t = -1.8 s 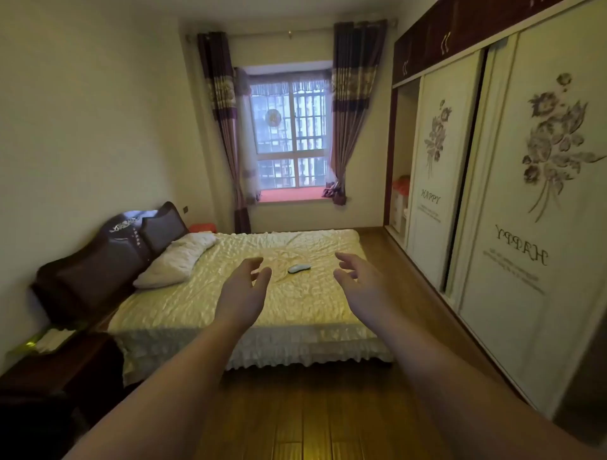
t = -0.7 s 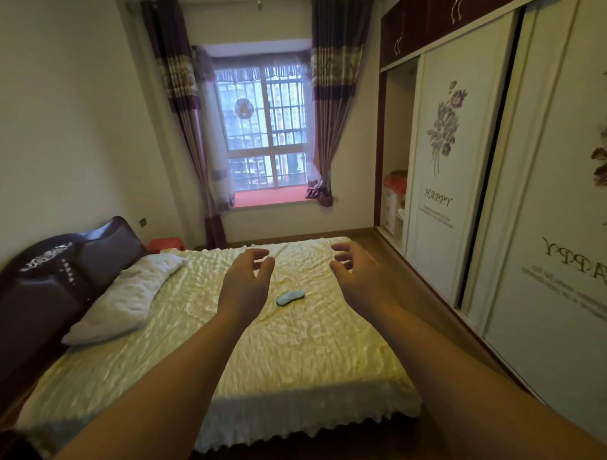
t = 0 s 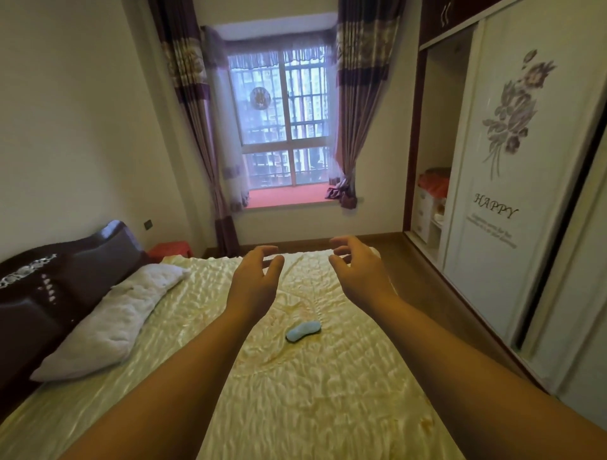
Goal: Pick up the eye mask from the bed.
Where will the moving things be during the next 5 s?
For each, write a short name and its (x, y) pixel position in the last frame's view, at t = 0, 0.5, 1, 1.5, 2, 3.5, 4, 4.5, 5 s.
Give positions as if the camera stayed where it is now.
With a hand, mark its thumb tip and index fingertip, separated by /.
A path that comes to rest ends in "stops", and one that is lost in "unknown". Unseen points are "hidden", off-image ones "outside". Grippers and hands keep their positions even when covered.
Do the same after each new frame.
left hand: (279, 254)/(277, 247) (287, 214)/(285, 211) (292, 204)/(289, 201) (284, 209)/(282, 206) (288, 218)/(285, 215) (294, 301)/(291, 299) (301, 330)/(296, 324) stops
right hand: (332, 252)/(333, 243) (314, 217)/(316, 211) (317, 205)/(318, 200) (303, 210)/(305, 204) (305, 222)/(310, 215) (307, 295)/(309, 290) (311, 322)/(307, 316) (310, 328)/(307, 323) (310, 322)/(307, 321)

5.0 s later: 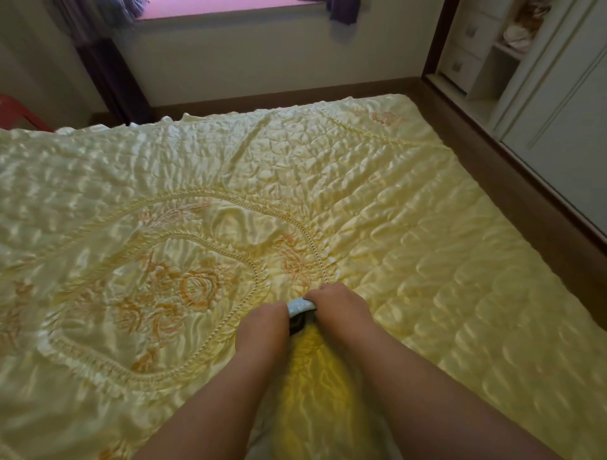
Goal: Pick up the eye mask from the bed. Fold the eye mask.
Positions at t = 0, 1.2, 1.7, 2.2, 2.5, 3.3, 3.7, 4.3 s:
light blue eye mask with black lining: (300, 310) (376, 133) hidden hidden hidden hidden hidden hidden
left hand: (283, 320)/(282, 316) (359, 147)/(356, 182) unknown
right hand: (316, 303)/(306, 295) (364, 137)/(361, 141) unknown

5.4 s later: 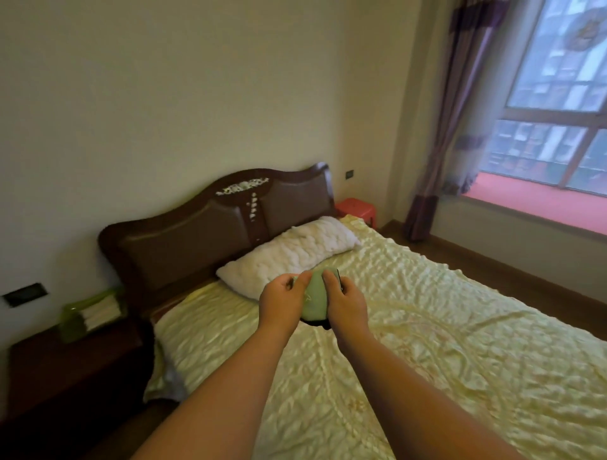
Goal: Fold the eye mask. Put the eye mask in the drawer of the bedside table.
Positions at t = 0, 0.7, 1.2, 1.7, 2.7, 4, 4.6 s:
light blue eye mask with black lining: (315, 298) (134, 302) (57, 310) (46, 286) (17, 297) (63, 345) (75, 349)
left hand: (305, 270)/(305, 291) (115, 293)/(115, 298) (35, 314)/(43, 307) (29, 285)/(36, 277) (1, 303)/(6, 293) (59, 352)/(50, 344) (87, 384)/(89, 387)
right hand: (327, 271)/(321, 286) (141, 298)/(144, 288) (62, 317)/(51, 300) (50, 289)/(42, 282) (23, 299)/(17, 294) (70, 343)/(64, 338) (84, 348)/(78, 343)

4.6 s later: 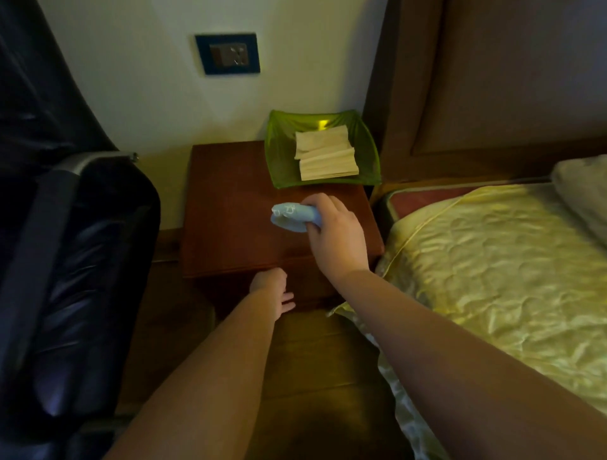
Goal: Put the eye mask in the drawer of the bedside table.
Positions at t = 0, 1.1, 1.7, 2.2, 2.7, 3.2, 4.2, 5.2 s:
light blue eye mask with black lining: (295, 216) (294, 227) (290, 245) (304, 264) (304, 284) (294, 286) stops
wooden bedside table drawer: (284, 280) (285, 284) (286, 308) (292, 304) (292, 304) (292, 304) (292, 304) (287, 283)
left hand: (283, 277)/(282, 277) (271, 279)/(276, 281) (275, 322)/(288, 321) (301, 300)/(315, 301) (300, 280)/(300, 277) (288, 282)/(285, 282) (297, 297)/(293, 308) (238, 286)/(265, 305)
right hand: (311, 223)/(303, 205) (307, 230)/(300, 216) (305, 245)/(300, 236) (318, 268)/(315, 264) (317, 282)/(318, 279) (302, 289)/(314, 287) (324, 296)/(327, 308) (340, 292)/(336, 297)

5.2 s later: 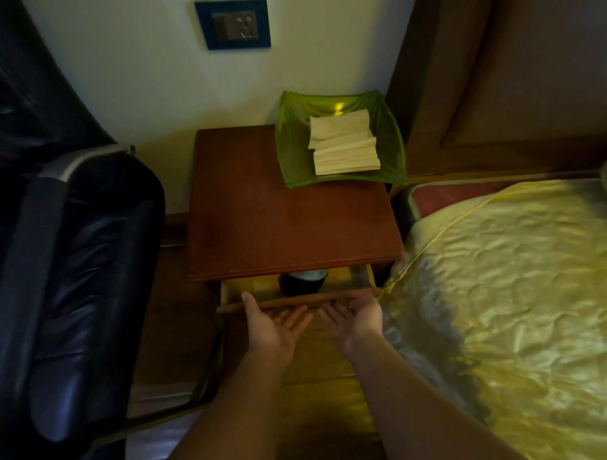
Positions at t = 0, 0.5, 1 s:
wooden bedside table drawer: (300, 298) (305, 272) (301, 274)
left hand: (248, 292)/(275, 306) (241, 251)/(258, 267) (246, 254)/(261, 270)
right hand: (355, 298)/(349, 300) (359, 255)/(345, 268) (360, 251)/(342, 265)

